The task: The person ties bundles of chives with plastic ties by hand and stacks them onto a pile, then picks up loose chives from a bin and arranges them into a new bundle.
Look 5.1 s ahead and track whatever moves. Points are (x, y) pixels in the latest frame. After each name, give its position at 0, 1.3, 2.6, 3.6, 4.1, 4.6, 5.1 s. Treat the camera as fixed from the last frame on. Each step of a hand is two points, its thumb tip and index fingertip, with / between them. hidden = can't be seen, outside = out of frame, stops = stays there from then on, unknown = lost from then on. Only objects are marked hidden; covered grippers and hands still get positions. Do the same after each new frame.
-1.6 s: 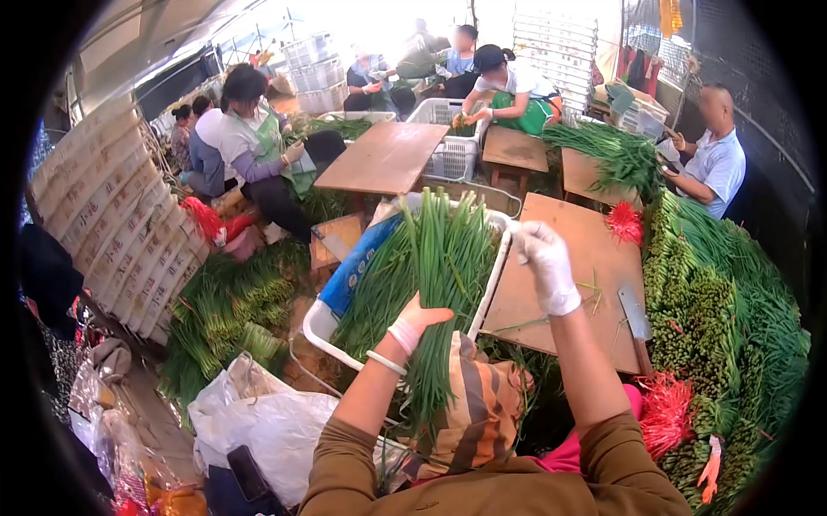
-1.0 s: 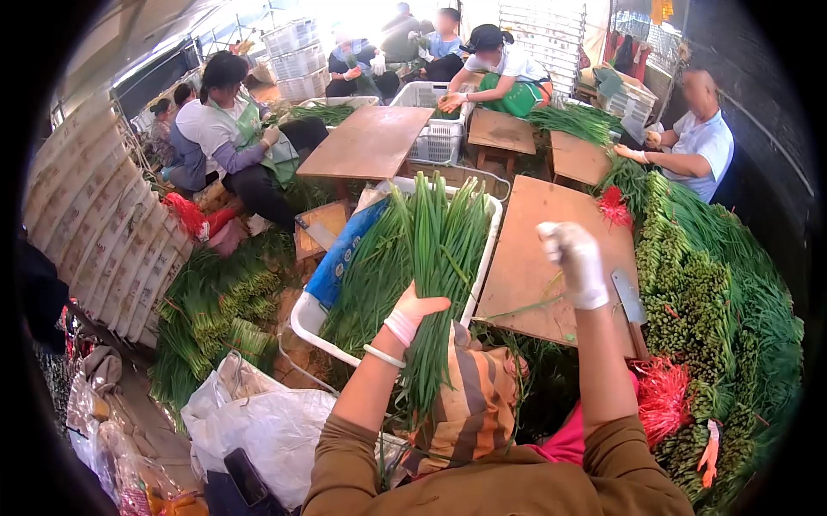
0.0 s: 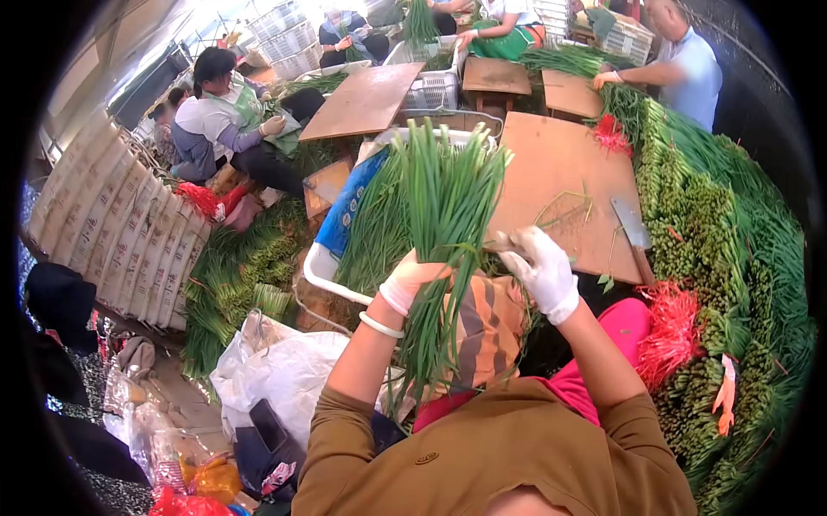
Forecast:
bunch of green chives: (442, 239) (449, 337) (464, 345) (463, 329) (486, 320) (466, 314) (459, 313)
left hand: (451, 262)/(466, 247) (428, 350)/(426, 330) (441, 362)/(434, 328) (442, 334)/(419, 301) (496, 363)/(473, 303) (465, 346)/(442, 298) (457, 343)/(433, 298)
right hand: (507, 260)/(511, 247) (489, 251)/(486, 245) (474, 275)/(468, 269) (572, 294)/(576, 297) (517, 284)/(513, 290) (563, 311)/(571, 313) (510, 278)/(508, 280)

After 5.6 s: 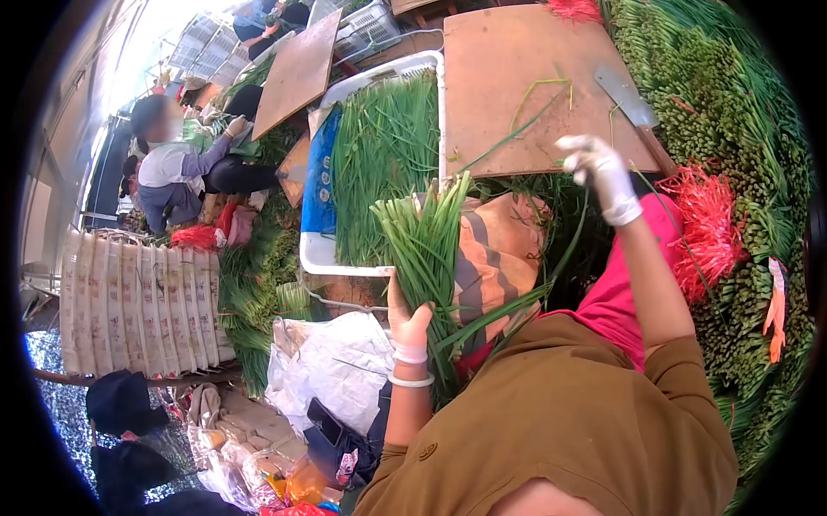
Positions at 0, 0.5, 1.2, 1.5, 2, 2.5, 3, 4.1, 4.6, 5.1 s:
bunch of green chives: (426, 268) (417, 270) (419, 274) (418, 270) (425, 274) (424, 271) (429, 282) (423, 287) (435, 274) (428, 279)
left hand: (428, 304)/(399, 266) (414, 305)/(394, 269) (417, 305)/(396, 272) (414, 304)/(397, 272) (426, 304)/(400, 267) (427, 303)/(401, 265) (456, 304)/(396, 269) (415, 308)/(406, 277) (423, 306)/(404, 280) (411, 309)/(394, 283)
right hand: (572, 154)/(561, 144) (514, 316)/(516, 318) (443, 152)/(441, 150) (458, 170)/(456, 169) (420, 190)/(417, 188) (491, 86)/(474, 89) (420, 239)/(429, 241) (423, 232)/(412, 219) (537, 141)/(536, 145) (444, 236)/(444, 214)

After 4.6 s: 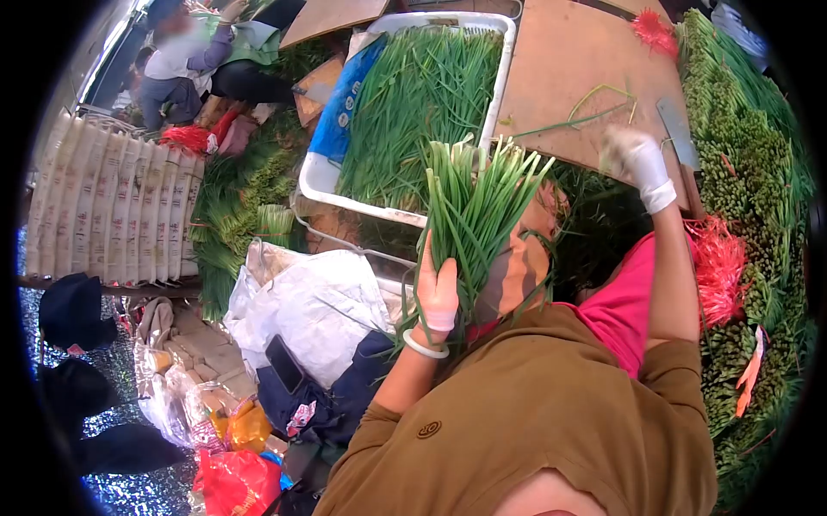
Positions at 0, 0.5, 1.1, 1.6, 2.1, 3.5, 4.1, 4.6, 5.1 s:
left hand: (449, 263)/(434, 229) (438, 263)/(425, 230) (425, 253)/(418, 228) (432, 257)/(423, 232) (428, 252)/(424, 225) (435, 254)/(431, 222) (483, 272)/(440, 218) (457, 253)/(432, 218) (467, 258)/(440, 219)
right hand: (613, 139)/(609, 142) (499, 195)/(502, 172) (637, 166)/(637, 173) (528, 135)/(509, 116) (503, 175)/(494, 171) (656, 150)/(658, 147) (496, 208)/(495, 204) (534, 234)/(532, 215) (575, 229)/(570, 215)

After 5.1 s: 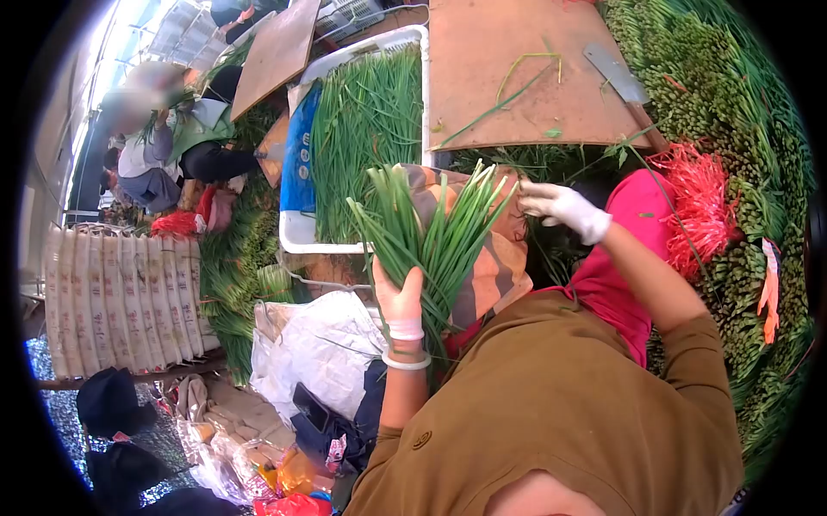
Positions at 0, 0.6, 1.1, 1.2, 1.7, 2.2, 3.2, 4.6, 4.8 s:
bunch of green chives: (430, 252) (415, 247) (412, 248) (405, 251) (403, 256) (409, 249) (391, 253) (410, 256) (411, 255)
left hand: (421, 271)/(388, 243) (407, 262)/(381, 235) (402, 265)/(381, 240) (392, 267)/(376, 244) (396, 270)/(373, 248) (405, 267)/(371, 244) (389, 273)/(373, 255) (397, 272)/(381, 252) (396, 272)/(383, 252)
right hand: (527, 209)/(521, 197) (479, 170)/(469, 172) (421, 193)/(417, 175) (416, 173)/(414, 164) (391, 237)/(394, 227) (416, 206)/(422, 208) (400, 292)/(402, 289) (609, 166)/(614, 167) (559, 181)/(554, 162)

